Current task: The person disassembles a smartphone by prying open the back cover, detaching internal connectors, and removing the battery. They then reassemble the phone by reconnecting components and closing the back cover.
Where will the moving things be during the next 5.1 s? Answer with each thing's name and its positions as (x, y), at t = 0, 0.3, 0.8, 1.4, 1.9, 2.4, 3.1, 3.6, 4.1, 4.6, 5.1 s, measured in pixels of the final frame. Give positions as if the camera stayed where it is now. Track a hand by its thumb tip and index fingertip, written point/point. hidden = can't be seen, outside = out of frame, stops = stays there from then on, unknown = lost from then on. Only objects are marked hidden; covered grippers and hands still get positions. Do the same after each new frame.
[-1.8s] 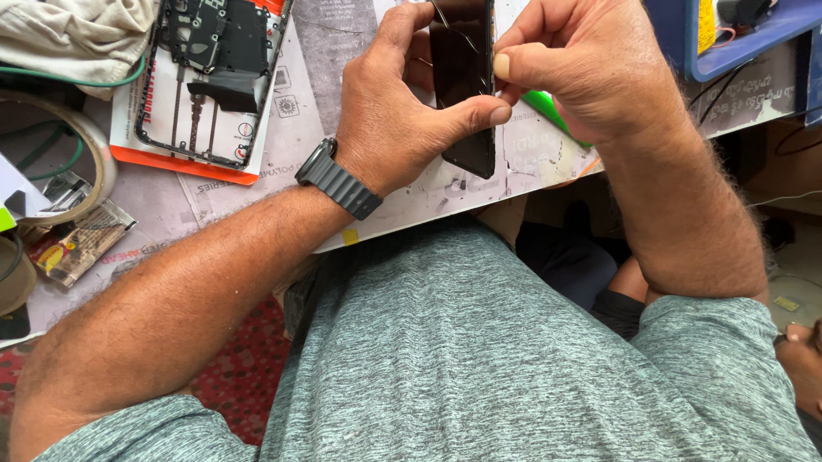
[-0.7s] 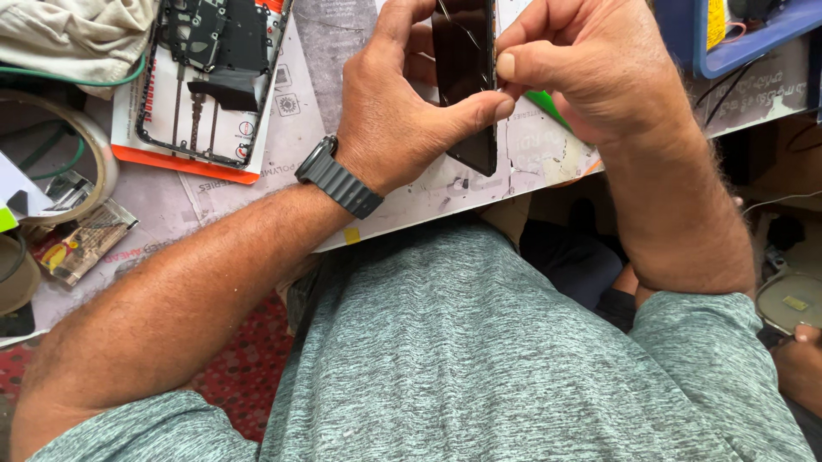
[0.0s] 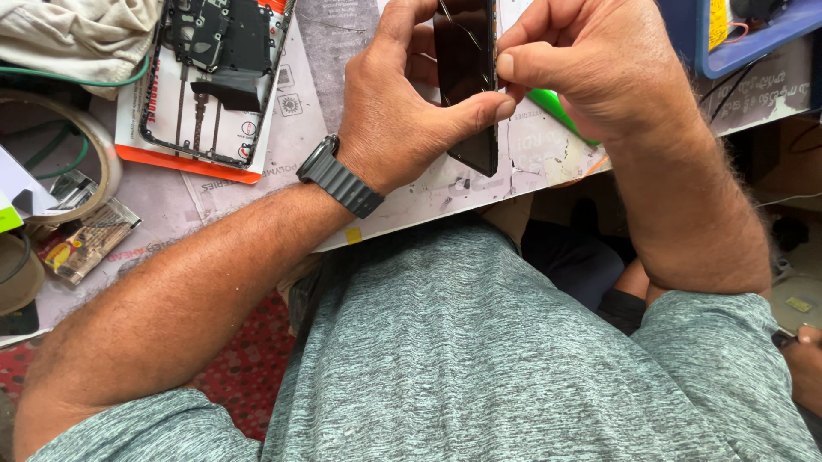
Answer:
left hand: (511, 109)/outside (508, 110)/outside (510, 108)/(456, 1) (510, 109)/(451, 7) (511, 112)/(449, 10) (510, 114)/(452, 11) (509, 115)/(451, 14) (465, 78)/(459, 1) (443, 83)/(472, 28) (463, 95)/(472, 36) (459, 97)/(468, 42)
right hand: (505, 64)/(504, 55) (503, 63)/(501, 57) (503, 60)/(499, 54) (504, 61)/(502, 53) (505, 66)/(503, 59) (503, 67)/(501, 60) (501, 67)/(499, 62) (494, 70)/(500, 53) (505, 108)/(520, 19) (497, 107)/(509, 44) (501, 97)/(507, 44)

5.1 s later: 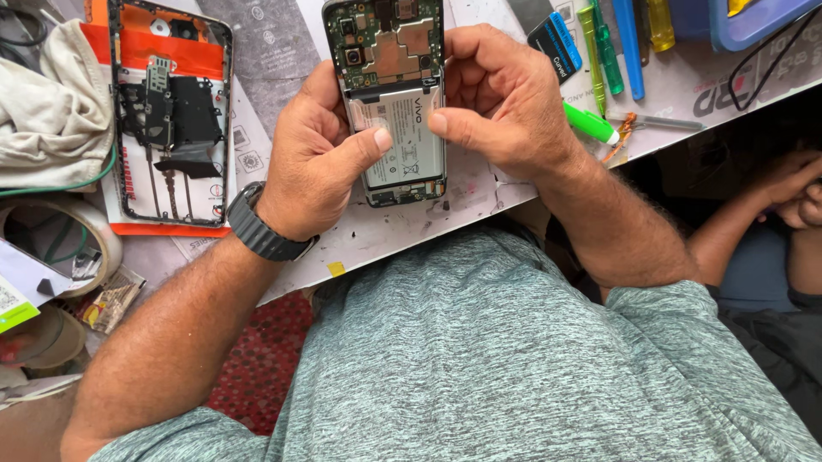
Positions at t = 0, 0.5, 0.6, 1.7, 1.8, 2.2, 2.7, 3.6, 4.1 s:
opened smartphone with cracked screen: (392, 100) (396, 99) (396, 99) (381, 118) (380, 118) (362, 131) (311, 257) (294, 269) (307, 247)
left hand: (384, 136)/(386, 75) (363, 136)/(383, 78) (362, 134)/(382, 78) (340, 130)/(362, 119) (343, 130)/(360, 119) (329, 122)/(322, 132) (337, 353)/(255, 292) (319, 302)/(293, 294) (344, 299)/(316, 280)
right hand: (433, 121)/(430, 64) (438, 115)/(430, 54) (436, 114)/(428, 54) (442, 121)/(416, 81) (441, 128)/(416, 83) (378, 187)/(375, 170) (344, 273)/(324, 259) (315, 276)/(297, 267) (346, 261)/(324, 249)

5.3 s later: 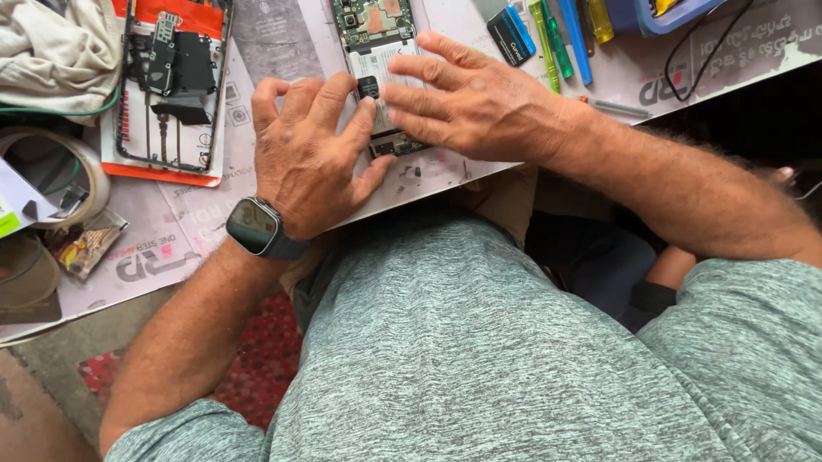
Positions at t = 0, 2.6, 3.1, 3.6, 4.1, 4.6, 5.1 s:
opened smartphone with cracked screen: (381, 67) (385, 92) stops
bright green pen-shaped tool with white tip: (476, 104) (476, 104) (499, 90) (543, 66) (504, 90) (491, 63) (491, 63)
left hand: (386, 161)/(367, 102) (232, 161)/(151, 104) (352, 159)/(324, 103) (340, 142)/(335, 125) (337, 133)/(334, 125) (336, 134)/(337, 120) (354, 144)/(352, 136)

